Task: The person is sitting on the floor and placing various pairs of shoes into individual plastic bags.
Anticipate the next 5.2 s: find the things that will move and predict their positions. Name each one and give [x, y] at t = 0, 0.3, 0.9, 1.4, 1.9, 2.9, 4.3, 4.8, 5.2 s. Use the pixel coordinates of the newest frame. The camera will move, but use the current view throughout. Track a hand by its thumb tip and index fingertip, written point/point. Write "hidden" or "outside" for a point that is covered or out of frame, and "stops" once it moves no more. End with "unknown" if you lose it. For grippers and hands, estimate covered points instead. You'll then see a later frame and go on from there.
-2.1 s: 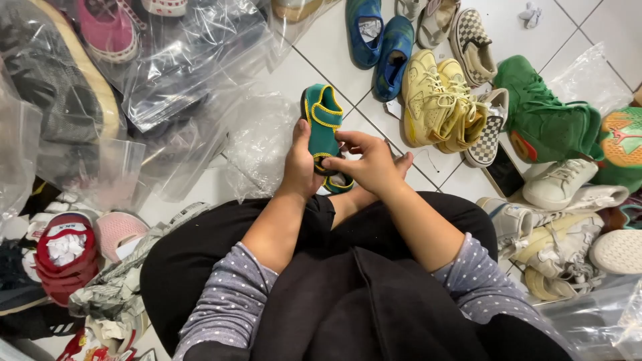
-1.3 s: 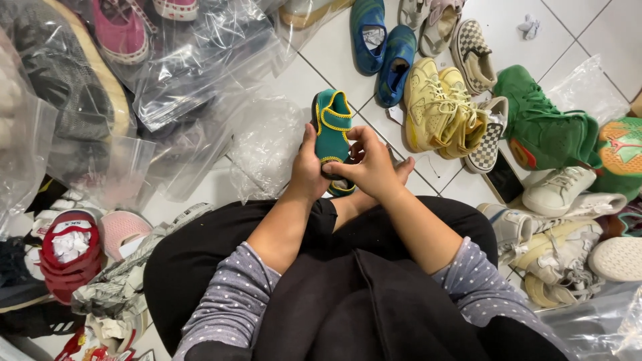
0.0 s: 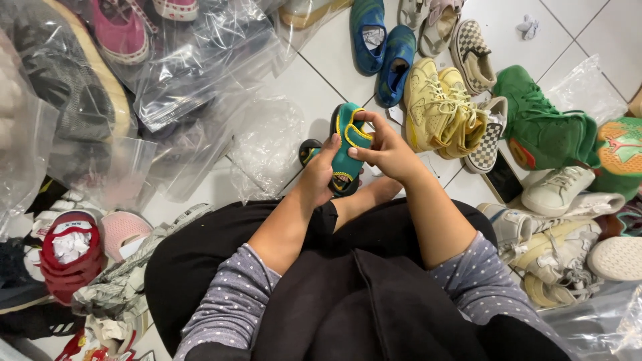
teal child's sandal with yellow trim: [349, 145] [351, 144] [354, 157] [359, 162] [365, 137] [356, 153] [349, 143] [346, 154] [390, 126]
left hand: [339, 136]/[351, 138] [348, 141]/[350, 142] [341, 135]/[363, 163] [347, 137]/[368, 167] [362, 152]/[334, 115] [356, 165]/[354, 135] [336, 148]/[342, 150] [324, 135]/[338, 152] [301, 129]/[287, 121]
right hand: [350, 157]/[354, 117] [379, 132]/[384, 114] [358, 171]/[366, 110] [365, 164]/[363, 118] [388, 118]/[386, 110] [353, 179]/[352, 136] [345, 150]/[350, 121] [338, 159]/[345, 127] [381, 118]/[394, 104]

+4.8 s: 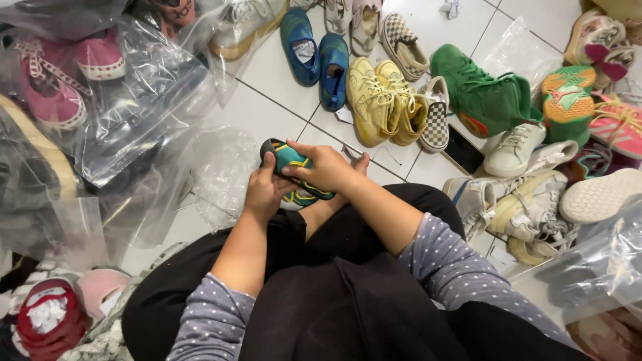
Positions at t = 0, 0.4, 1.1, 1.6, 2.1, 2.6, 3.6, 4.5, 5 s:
teal child's sandal with yellow trim: [294, 165] [327, 129] [316, 130] [307, 130] [310, 132] [312, 142] [290, 159] [336, 135] [307, 145]
teal child's sandal with yellow trim: [298, 197] [298, 197] [298, 197] [298, 197] [298, 197] [298, 197] [275, 191] [312, 159] [298, 172]
small clear plastic bag: [221, 175] [216, 176] [253, 134] [268, 125] [283, 130] [248, 126] [246, 117] [253, 117] [285, 116]
left hand: [269, 152]/[289, 165] [245, 152]/[232, 147] [249, 148]/[238, 157] [253, 142]/[250, 140] [283, 158]/[279, 154] [242, 155]/[231, 135] [243, 160]/[224, 132] [243, 158]/[232, 133] [269, 163]/[266, 131]
right hand: [283, 172]/[286, 141] [314, 124]/[327, 108] [313, 139]/[314, 127] [302, 138]/[307, 134] [304, 138]/[311, 130] [297, 146]/[322, 126] [313, 195]/[306, 195] [342, 144]/[357, 155] [336, 151]/[343, 159]

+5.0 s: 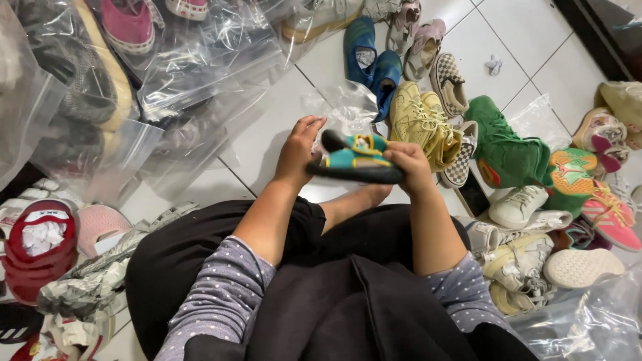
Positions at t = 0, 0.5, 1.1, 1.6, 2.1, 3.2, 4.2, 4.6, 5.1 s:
teal child's sandal with yellow trim: [359, 143] [391, 117] [380, 116] [355, 121] [389, 129] [350, 137] [355, 163] [349, 160] [351, 141]
teal child's sandal with yellow trim: [354, 165] [373, 140] [363, 139] [334, 143] [324, 136] [329, 143] [337, 156] [333, 152] [341, 139]
small clear plastic bag: [344, 110] [307, 116] [291, 131] [305, 121] [319, 101] [320, 103] [330, 120] [337, 124] [333, 116]
left hand: [316, 149]/[324, 118] [321, 151]/[332, 119] [327, 134]/[330, 116] [327, 116]/[298, 142] [308, 116]/[322, 123] [313, 123]/[329, 131] [327, 131]/[342, 143] [329, 138]/[323, 139] [345, 145]/[315, 115]
right hand: [386, 157]/[390, 166] [400, 141]/[405, 158] [367, 145]/[384, 156] [342, 157]/[358, 165] [390, 155]/[397, 147] [354, 174]/[354, 130] [346, 152]/[361, 139] [347, 148]/[364, 143] [342, 169]/[356, 120]

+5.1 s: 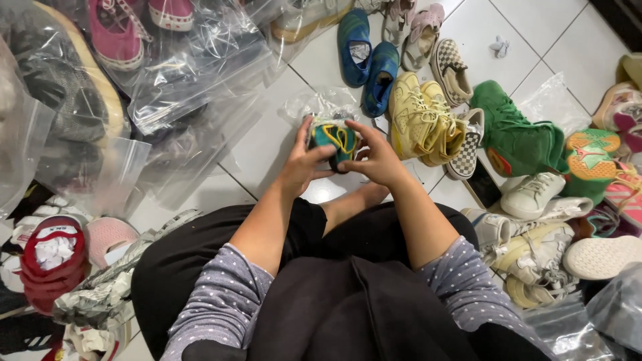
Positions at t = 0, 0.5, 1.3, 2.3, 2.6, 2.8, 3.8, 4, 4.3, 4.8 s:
teal child's sandal with yellow trim: [344, 140] [342, 122] [343, 122] [323, 144] [319, 143] [320, 136] [320, 137] [317, 136] [313, 133] [311, 140]
teal child's sandal with yellow trim: [325, 141] [314, 121] [320, 120] [301, 155] [301, 154] [306, 156] [304, 158] [304, 158] [304, 156] [302, 164]
small clear plastic bag: [324, 115] [322, 117] [328, 122] [313, 151] [311, 150] [315, 149] [315, 153] [313, 153] [312, 150] [311, 157]
left hand: [337, 145]/[308, 115] [307, 152]/[313, 145] [335, 160]/[324, 162] [297, 137]/[280, 125] [304, 146]/[282, 128] [308, 148]/[288, 129] [276, 132]/[277, 134] [273, 132]/[276, 134] [269, 127]/[272, 127] [281, 135]/[271, 142]
right hand: [337, 169]/[349, 118] [357, 142]/[359, 137] [371, 141]/[377, 132] [342, 168]/[345, 156] [340, 165]/[342, 160] [342, 160]/[345, 158] [347, 168]/[352, 170] [345, 166]/[349, 168] [337, 160]/[341, 158] [340, 180]/[345, 176]

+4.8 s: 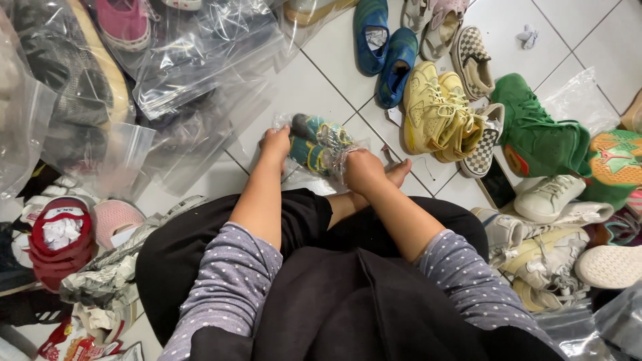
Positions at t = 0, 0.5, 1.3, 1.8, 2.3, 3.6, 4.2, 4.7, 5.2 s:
teal child's sandal with yellow trim: [321, 131] [317, 124] [316, 140] [317, 138] [314, 131] [394, 141] [362, 215] [369, 231] [351, 214]
teal child's sandal with yellow trim: [310, 155] [311, 146] [307, 169] [308, 166] [310, 160] [382, 147] [337, 219] [344, 232] [327, 215]
small clear plastic bag: [320, 148] [319, 139] [316, 155] [319, 152] [319, 147] [386, 137] [355, 206] [363, 227] [350, 218]
left hand: [290, 125]/[280, 132] [272, 119]/[277, 120] [297, 127]/[282, 122] [296, 133]/[280, 122] [288, 119]/[274, 121] [331, 136]/[307, 108] [345, 193]/[343, 191] [329, 222]/[339, 212] [318, 217]/[305, 198]
right hand: [349, 173]/[354, 169] [335, 159]/[339, 150] [333, 176]/[338, 169] [324, 172]/[336, 155] [346, 142]/[352, 140] [395, 129]/[397, 127] [390, 209]/[388, 194] [401, 231]/[389, 209] [371, 238]/[371, 233]

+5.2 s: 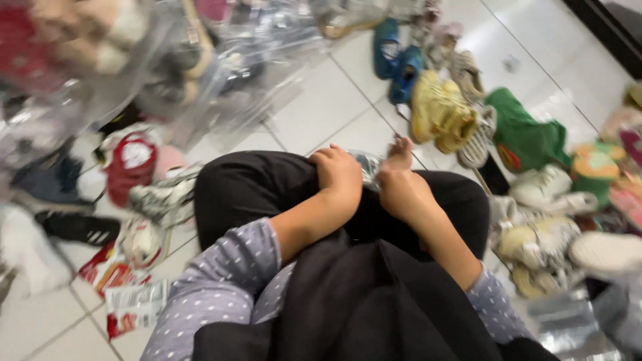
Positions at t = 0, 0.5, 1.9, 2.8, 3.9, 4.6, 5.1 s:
teal child's sandal with yellow trim: [370, 158] [357, 155] [505, 141] [404, 137] hidden [381, 151] [374, 145]
teal child's sandal with yellow trim: [350, 159] [338, 156] [466, 135] [386, 140] hidden [368, 148] [361, 143]
small clear plastic bag: [368, 168] [349, 159] [490, 130] [393, 137] [389, 148] [377, 145] [369, 137]
left hand: [342, 163]/[333, 149] [342, 178]/[338, 181] [476, 97]/[483, 96] [369, 146]/[360, 144] [376, 152]/[381, 149] [382, 126]/[383, 124] [376, 118]/[372, 122]
right hand: [384, 187]/[384, 187] [363, 183]/[384, 175] [540, 115]/[534, 115] [395, 136]/[398, 134] [389, 139]/[389, 133] [384, 128]/[381, 130] [380, 131]/[377, 127]

